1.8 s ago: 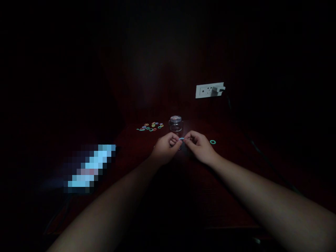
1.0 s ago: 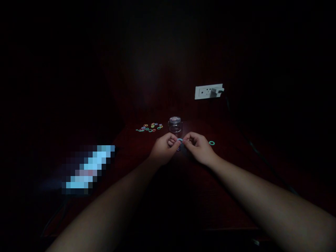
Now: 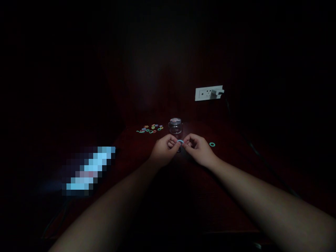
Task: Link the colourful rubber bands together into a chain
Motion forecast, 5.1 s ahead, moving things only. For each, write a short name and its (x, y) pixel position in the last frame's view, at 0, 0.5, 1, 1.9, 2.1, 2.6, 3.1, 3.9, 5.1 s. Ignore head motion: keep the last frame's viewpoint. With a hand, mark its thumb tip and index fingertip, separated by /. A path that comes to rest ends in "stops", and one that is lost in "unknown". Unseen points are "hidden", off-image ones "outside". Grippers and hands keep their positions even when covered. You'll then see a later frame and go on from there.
light blue rubber band: (181, 141) (181, 142) (182, 144) (181, 144) (181, 141) (183, 142) (182, 142) (190, 141) (191, 139)
left hand: (180, 143)/(178, 145) (181, 144)/(182, 142) (180, 143)/(180, 144) (181, 144)/(180, 139) (181, 144)/(179, 139) (182, 145)/(182, 144) (180, 143)/(181, 141) (187, 140)/(188, 139) (187, 138)/(188, 137)
right hand: (182, 145)/(184, 145) (182, 145)/(184, 145) (183, 146)/(183, 147) (182, 146)/(184, 147) (183, 144)/(185, 145) (183, 144)/(185, 141) (188, 137)/(190, 139) (184, 173)/(188, 177) (185, 171)/(189, 175)

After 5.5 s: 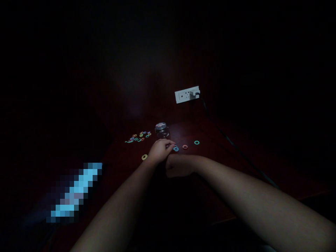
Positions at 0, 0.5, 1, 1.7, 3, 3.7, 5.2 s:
green rubber band: (136, 139) (136, 139) (136, 139) (135, 141) (163, 153) stops
left hand: (174, 146)/(175, 145) (153, 137)/(156, 135) (137, 147)/(139, 139) (136, 146)/(137, 144) (161, 154)/(163, 149) (165, 158)/(165, 157) (163, 156)/(162, 155)
right hand: (171, 175)/(175, 178) (169, 174)/(175, 177) (170, 173)/(176, 175) (169, 171)/(176, 172) (165, 157)/(168, 156) (165, 156)/(165, 153) (165, 158)/(167, 157)

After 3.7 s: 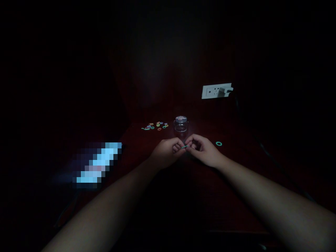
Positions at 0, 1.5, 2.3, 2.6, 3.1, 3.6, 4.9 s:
right hand: (186, 149)/(186, 146) (185, 151)/(187, 150) (189, 150)/(192, 149) (189, 151)/(192, 149) (189, 152)/(193, 150) (188, 152)/(188, 146) (187, 150)/(188, 149)

